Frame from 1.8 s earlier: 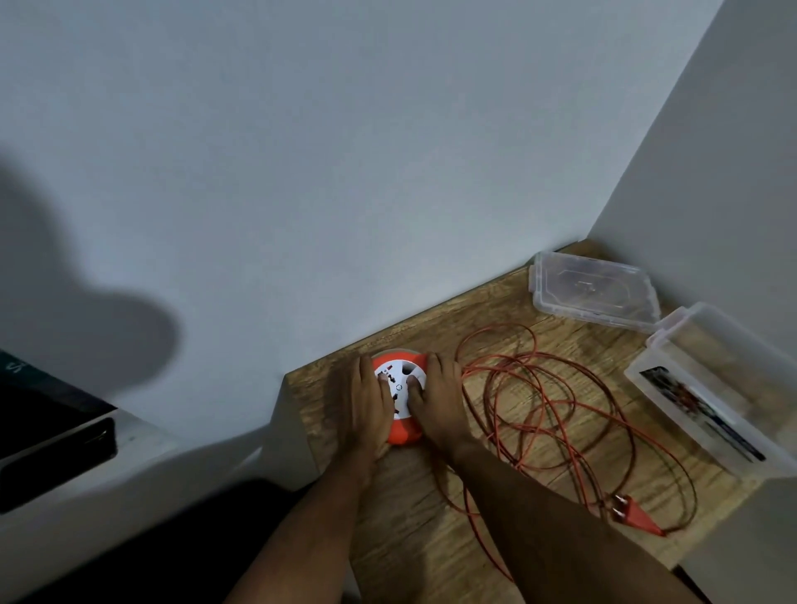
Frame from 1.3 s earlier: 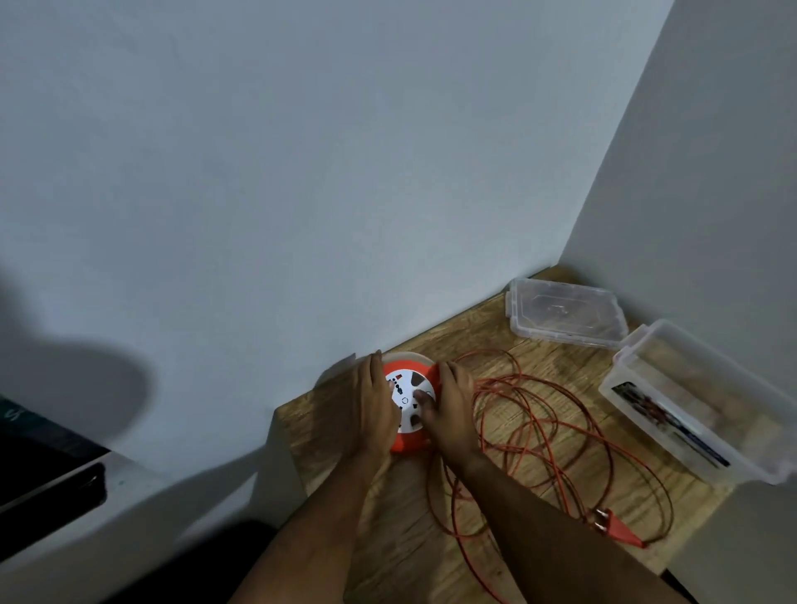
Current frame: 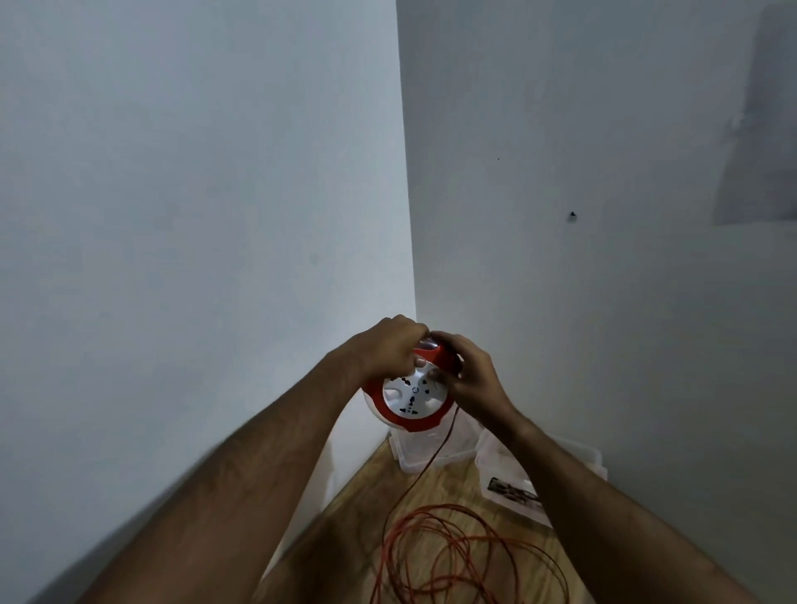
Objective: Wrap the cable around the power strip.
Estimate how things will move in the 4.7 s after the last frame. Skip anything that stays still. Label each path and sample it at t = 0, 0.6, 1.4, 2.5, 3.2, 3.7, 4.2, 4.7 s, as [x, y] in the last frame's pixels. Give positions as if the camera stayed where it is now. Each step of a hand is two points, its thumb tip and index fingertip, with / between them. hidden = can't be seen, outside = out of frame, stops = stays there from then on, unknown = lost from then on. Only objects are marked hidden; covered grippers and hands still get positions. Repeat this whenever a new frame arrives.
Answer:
red and white extension cord reel: [413, 387] [410, 387] [447, 374] [466, 372] [484, 382] [493, 374] [493, 366] [464, 351]
left hand: [418, 363]/[423, 342] [434, 364]/[438, 345] [468, 343]/[479, 328] [493, 341]/[493, 330] [512, 351]/[512, 338] [514, 332]/[517, 322] [512, 320]/[520, 309] [493, 308]/[502, 299]
right hand: [432, 372]/[432, 335] [437, 376]/[448, 343] [452, 400]/[467, 375] [464, 358]/[497, 364] [513, 371]/[503, 382] [517, 369]/[531, 362] [492, 402]/[486, 354] [462, 380]/[464, 333]

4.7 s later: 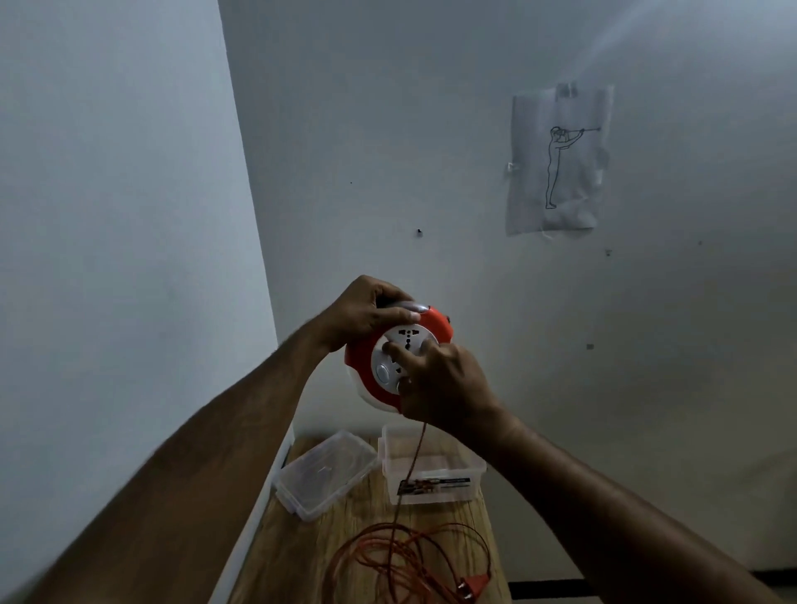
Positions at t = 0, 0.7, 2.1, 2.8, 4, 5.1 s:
red and white extension cord reel: [400, 357] [377, 351] [395, 347] [393, 350] [411, 344] [406, 342]
left hand: [416, 313]/[417, 303] [390, 304]/[394, 296] [403, 302]/[407, 294] [405, 307]/[408, 298] [417, 306]/[418, 294] [418, 300]/[420, 291]
right hand: [399, 386]/[394, 341] [356, 342]/[389, 327] [403, 375]/[390, 331] [377, 359]/[397, 328] [432, 321]/[418, 347] [387, 345]/[412, 318]

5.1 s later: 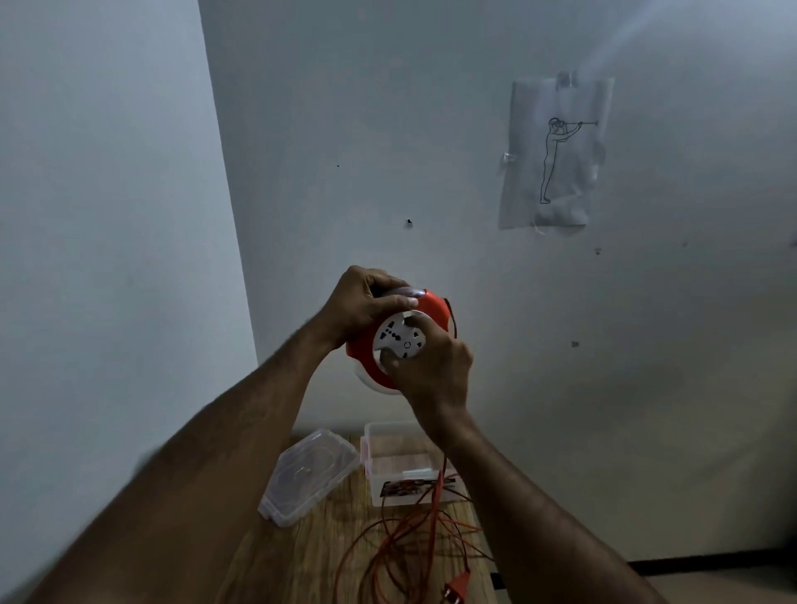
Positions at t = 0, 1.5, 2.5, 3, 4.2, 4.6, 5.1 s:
red and white extension cord reel: [400, 341] [419, 327] [421, 336] [421, 339] [418, 337] [426, 336] [431, 328]
left hand: [413, 296]/[415, 285] [417, 285]/[415, 272] [437, 296]/[430, 281] [431, 297]/[430, 282] [440, 289]/[441, 278] [443, 286]/[445, 276] [450, 286]/[447, 271]
right hand: [379, 344]/[407, 315] [438, 325]/[432, 337] [416, 318]/[438, 332] [442, 312]/[424, 338] [414, 363]/[413, 321] [405, 341]/[432, 305] [438, 306]/[440, 334]

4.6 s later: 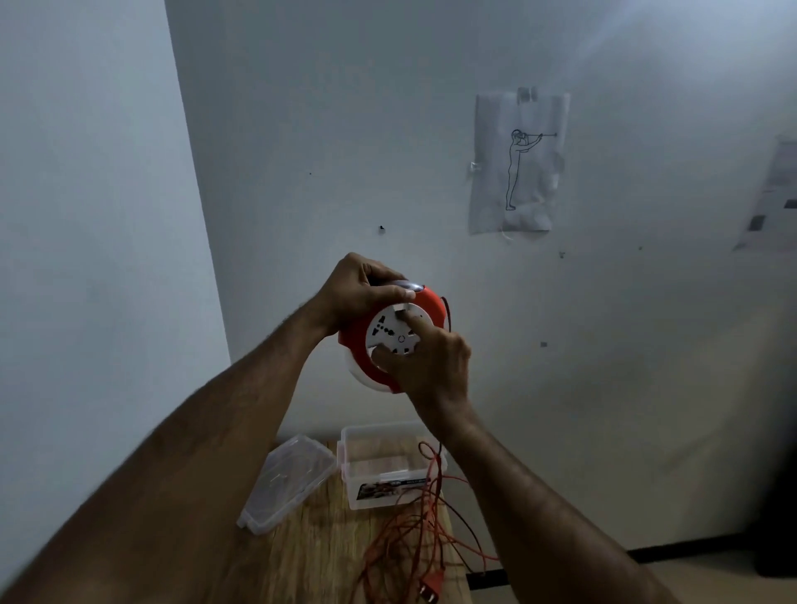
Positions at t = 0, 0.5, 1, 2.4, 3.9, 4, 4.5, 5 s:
red and white extension cord reel: [394, 338] [398, 330] [409, 309] [467, 319] [449, 301] [448, 302] [435, 311] [427, 316]
left hand: [409, 289]/[412, 280] [416, 289]/[414, 275] [410, 267]/[410, 255] [469, 273]/[466, 263] [444, 256]/[440, 246] [443, 258]/[437, 248] [438, 275]/[424, 260] [420, 280]/[412, 264]
right hand: [373, 343]/[399, 308] [404, 309]/[408, 336] [410, 297]/[415, 313] [476, 350]/[457, 323] [436, 306]/[455, 273] [435, 304]/[455, 273] [442, 297]/[441, 315] [434, 298]/[422, 322]

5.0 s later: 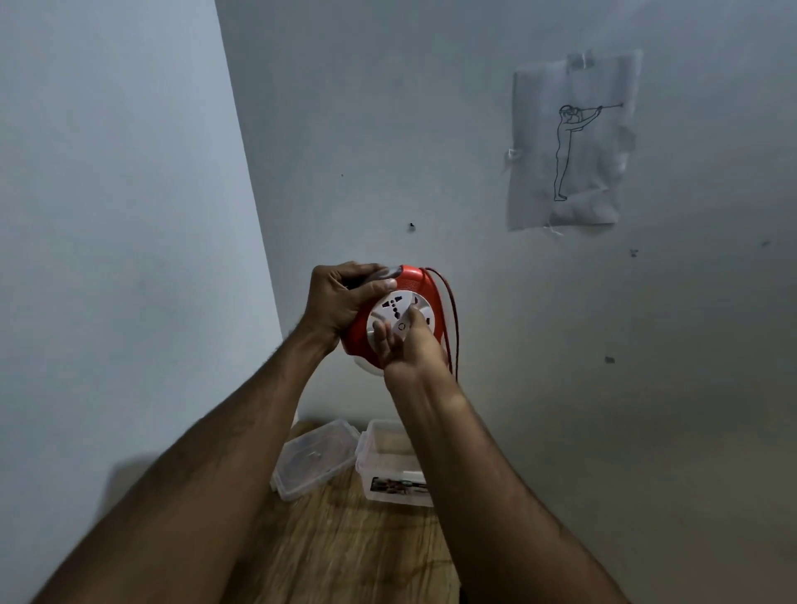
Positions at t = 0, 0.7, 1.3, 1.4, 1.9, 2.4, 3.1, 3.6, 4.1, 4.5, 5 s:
red and white extension cord reel: [396, 320] [390, 332] [389, 324] [386, 325] [371, 337] [346, 336] [329, 334] [327, 330] [333, 323] stops
left hand: [390, 282]/[386, 266] [394, 293]/[392, 277] [389, 282]/[386, 269] [387, 282]/[385, 269] [372, 289]/[371, 277] [343, 291]/[344, 279] [325, 290]/[326, 279] [322, 287]/[323, 274] [329, 278]/[328, 267] [331, 279]/[330, 266] [337, 281]/[338, 269]
right hand: [400, 302]/[391, 326] [410, 364]/[384, 322] [398, 349]/[384, 313] [394, 355]/[381, 315] [349, 342]/[373, 309] [395, 289]/[404, 276] [407, 310]/[415, 297] [417, 363]/[416, 354] [375, 282]/[373, 280] [339, 365]/[326, 318] [348, 368]/[336, 325]

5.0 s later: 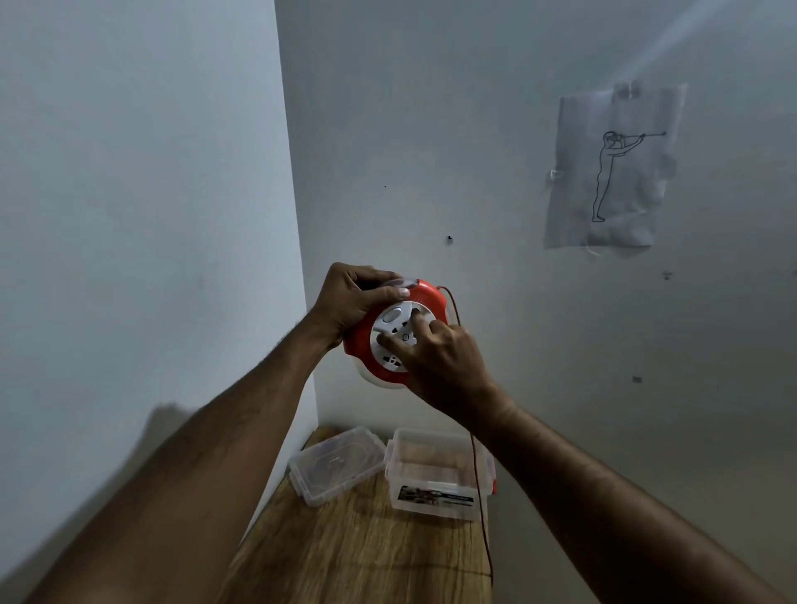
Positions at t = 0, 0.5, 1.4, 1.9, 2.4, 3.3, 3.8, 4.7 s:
red and white extension cord reel: [397, 334] [403, 329] [413, 328] [417, 334] [424, 331] stops
left hand: [403, 289]/[402, 278] [404, 284]/[402, 273] [414, 288]/[410, 275] [425, 292]/[421, 278] [430, 295]/[424, 279] [434, 287]/[429, 274] [439, 295]/[430, 278] [432, 287]/[428, 273]
right hand: [407, 375]/[398, 332] [382, 339]/[407, 306] [428, 316]/[441, 309] [409, 358]/[411, 314] [450, 310]/[434, 328] [414, 348]/[422, 308] [455, 301]/[430, 317] [417, 348]/[425, 305]

